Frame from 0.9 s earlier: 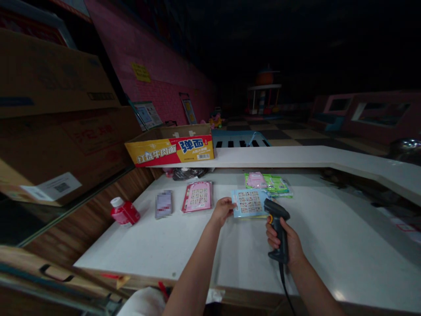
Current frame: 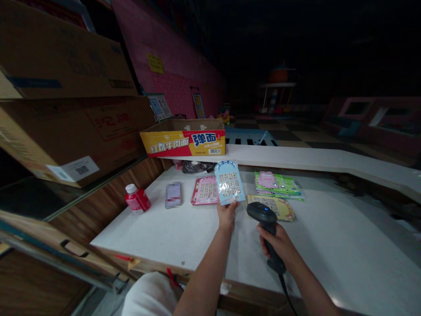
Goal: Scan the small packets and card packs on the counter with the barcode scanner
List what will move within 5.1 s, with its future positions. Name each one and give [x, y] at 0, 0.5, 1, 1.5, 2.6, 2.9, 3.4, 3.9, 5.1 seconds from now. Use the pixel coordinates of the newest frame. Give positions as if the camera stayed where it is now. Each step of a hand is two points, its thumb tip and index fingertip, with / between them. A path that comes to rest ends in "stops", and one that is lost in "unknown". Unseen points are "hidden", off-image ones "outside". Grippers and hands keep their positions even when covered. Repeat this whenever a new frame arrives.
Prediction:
black barcode scanner: [268, 232] [272, 229] [291, 225] [291, 228] [293, 225] [292, 225] [293, 225] [287, 228] [283, 225]
light blue card pack: [229, 183] [230, 182] [231, 184] [207, 188] stops
yellow card pack: [274, 207] [274, 207] [274, 207] [274, 207] [274, 207] [272, 203] [274, 203] [244, 180] [237, 181]
left hand: [237, 200]/[231, 194] [237, 200]/[231, 193] [238, 201]/[231, 194] [212, 197]/[207, 195] [237, 203]/[239, 200] [256, 205]/[244, 197] [254, 204]/[250, 204] [241, 201]/[237, 197] [240, 200]/[236, 198]
right hand: [257, 226]/[260, 229] [260, 222]/[262, 225] [290, 217]/[280, 220] [290, 217]/[281, 220] [292, 215]/[283, 218] [292, 214]/[282, 217] [293, 213]/[282, 217] [287, 218]/[275, 220] [275, 215]/[271, 217]

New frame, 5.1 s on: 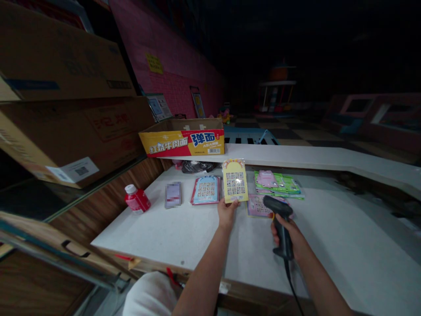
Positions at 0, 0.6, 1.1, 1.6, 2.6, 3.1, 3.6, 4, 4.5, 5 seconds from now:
black barcode scanner: [282, 225] [289, 224] [291, 224] [291, 224] [281, 224] [283, 223] [284, 224] [277, 226] [269, 231] [273, 231]
yellow card pack: [235, 181] [229, 183] [206, 191] stops
pink card pack: [261, 205] [261, 205] [261, 205] [261, 205] [263, 203] [261, 202] [242, 178] [236, 180] stops
left hand: [239, 200]/[235, 197] [231, 201]/[228, 199] [206, 200]/[205, 207] [211, 204]/[214, 199] [258, 207]/[245, 198] [253, 201]/[247, 201] [243, 197]/[238, 193] [240, 198]/[236, 195] stops
right hand: [274, 214]/[270, 217] [285, 214]/[278, 218] [289, 215]/[282, 218] [289, 215]/[283, 219] [276, 214]/[270, 216] [280, 213]/[273, 215] [283, 216]/[274, 217] [271, 216]/[266, 217] [255, 224]/[261, 229] [259, 223]/[265, 230]

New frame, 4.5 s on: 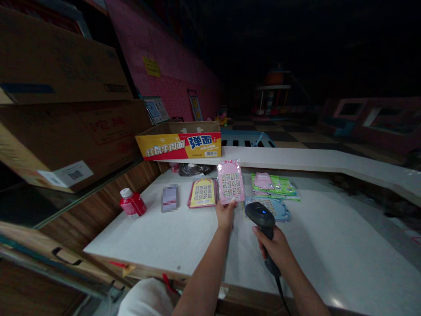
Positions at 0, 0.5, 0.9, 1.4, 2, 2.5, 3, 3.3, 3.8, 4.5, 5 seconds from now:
black barcode scanner: [266, 233] [270, 233] [280, 225] [286, 226] stops
pink card pack: [230, 182] [231, 182] [232, 181] [230, 185] [202, 195] stops
light blue card pack: [274, 209] [274, 209] [274, 209] [274, 209] [274, 209] [274, 209] [274, 209] [272, 203] [270, 204] [271, 206] [253, 182]
left hand: [236, 200]/[233, 197] [237, 200]/[233, 198] [237, 200]/[233, 197] [236, 203]/[230, 199] [203, 205]/[202, 214] [208, 207]/[210, 201] [220, 203]/[223, 199] [252, 206]/[244, 201] [248, 207]/[241, 201] [250, 205]/[244, 204] [238, 199]/[233, 202]
right hand: [252, 226]/[258, 232] [256, 226]/[262, 233] [271, 217]/[270, 219] [280, 217]/[275, 219] stops

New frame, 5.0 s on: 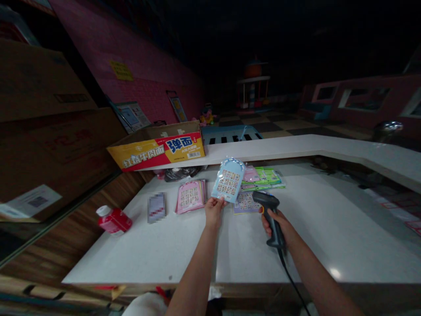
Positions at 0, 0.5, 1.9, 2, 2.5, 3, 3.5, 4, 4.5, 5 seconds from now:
black barcode scanner: [270, 218] [260, 222] [270, 219] stops
light blue card pack: [228, 181] [214, 180] [218, 184] [213, 184] [188, 199] stops
left hand: [224, 198]/[220, 201] [219, 198]/[217, 199] [220, 199]/[218, 203] [215, 201]/[213, 204] [190, 209]/[189, 216] [197, 211]/[200, 205] [202, 207]/[204, 203] [245, 207]/[230, 199] [235, 207]/[229, 203] [238, 201]/[232, 203]
right hand: [267, 209]/[261, 211] [249, 217]/[252, 218] [264, 211]/[260, 212] [265, 211]/[261, 213] [266, 211]/[261, 213] [266, 211]/[261, 214] [266, 211]/[261, 214] [266, 208]/[261, 211] stops

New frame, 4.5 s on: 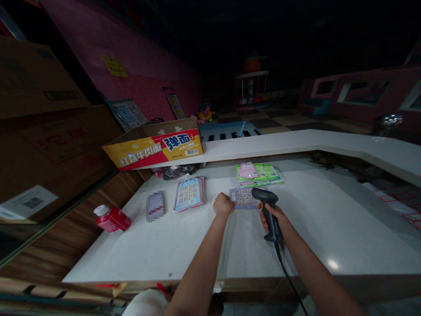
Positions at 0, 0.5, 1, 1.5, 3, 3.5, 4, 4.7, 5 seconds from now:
purple card pack: [245, 198] [244, 197] [227, 178] [215, 179] [212, 184] [188, 196] stops
left hand: [234, 204]/[228, 200] [237, 198]/[230, 200] [229, 196]/[225, 194] [223, 196]/[220, 196] [218, 200]/[216, 200] [188, 206]/[188, 210] [196, 208]/[198, 202] [227, 204]/[228, 199] [247, 207]/[239, 189]
right hand: [264, 204]/[259, 208] [264, 203]/[260, 208] [265, 204]/[260, 207] [252, 213]/[253, 214] [264, 208]/[261, 211] [264, 208]/[261, 211] [264, 209]/[261, 211] [264, 207]/[261, 210] [264, 205]/[261, 209]

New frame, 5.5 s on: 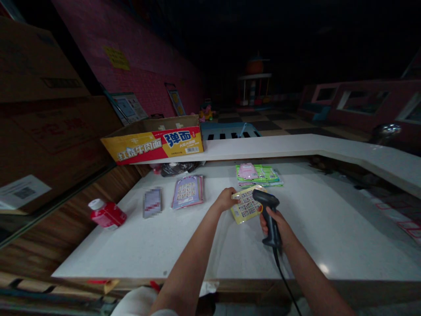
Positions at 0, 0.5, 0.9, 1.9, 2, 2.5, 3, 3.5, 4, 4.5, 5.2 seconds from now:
black barcode scanner: [269, 216] [268, 220] [260, 223] [258, 221] [260, 219] [274, 214] stops
yellow card pack: [247, 204] [225, 183] [216, 181] [217, 181] [218, 181] [223, 183] [189, 187] [188, 192] stops
left hand: [241, 203]/[238, 198] [223, 192]/[218, 193] [215, 192]/[212, 194] [215, 193]/[213, 194] [215, 193]/[212, 194] [218, 194]/[215, 197] [179, 196]/[177, 192] [199, 205]/[197, 197] stops
right hand: [265, 207]/[260, 211] [264, 211]/[257, 213] [249, 215]/[251, 219] [246, 216]/[252, 220] [249, 213]/[252, 217] [271, 206]/[265, 210] stops

